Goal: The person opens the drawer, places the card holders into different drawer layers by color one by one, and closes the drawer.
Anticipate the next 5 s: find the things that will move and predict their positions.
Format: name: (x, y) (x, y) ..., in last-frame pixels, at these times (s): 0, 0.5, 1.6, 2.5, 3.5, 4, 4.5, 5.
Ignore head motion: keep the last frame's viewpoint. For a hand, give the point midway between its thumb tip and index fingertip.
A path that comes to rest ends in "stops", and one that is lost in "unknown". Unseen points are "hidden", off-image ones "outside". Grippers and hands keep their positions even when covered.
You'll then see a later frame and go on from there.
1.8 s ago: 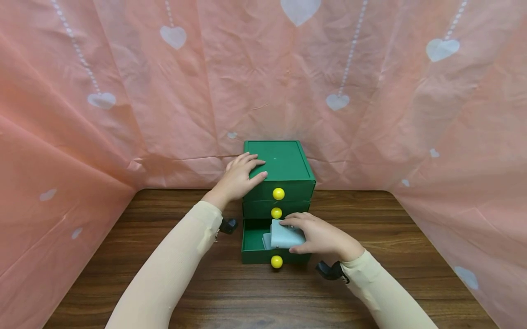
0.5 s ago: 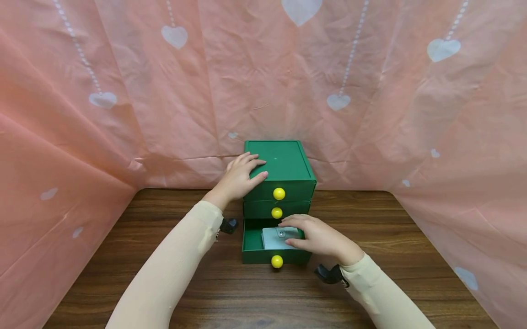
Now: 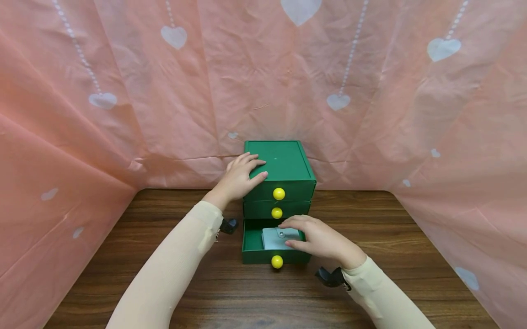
right hand: (286, 236) (286, 239) (285, 251) (282, 265) (282, 264) (282, 263) (282, 262) (285, 255)

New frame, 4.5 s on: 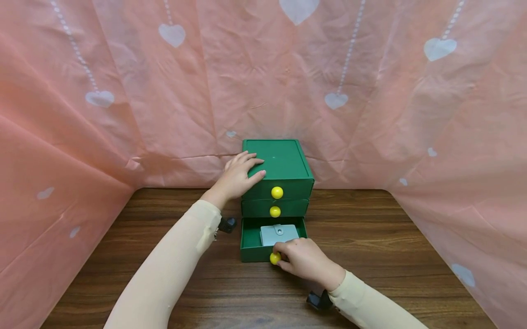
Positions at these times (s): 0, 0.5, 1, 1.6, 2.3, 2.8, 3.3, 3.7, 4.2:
green drawer with yellow knob: (274, 248) (274, 242) (274, 239) (274, 234) (274, 230) (273, 228) stops
right hand: (281, 261) (283, 254) (282, 250) (281, 244) (280, 237) (280, 233) stops

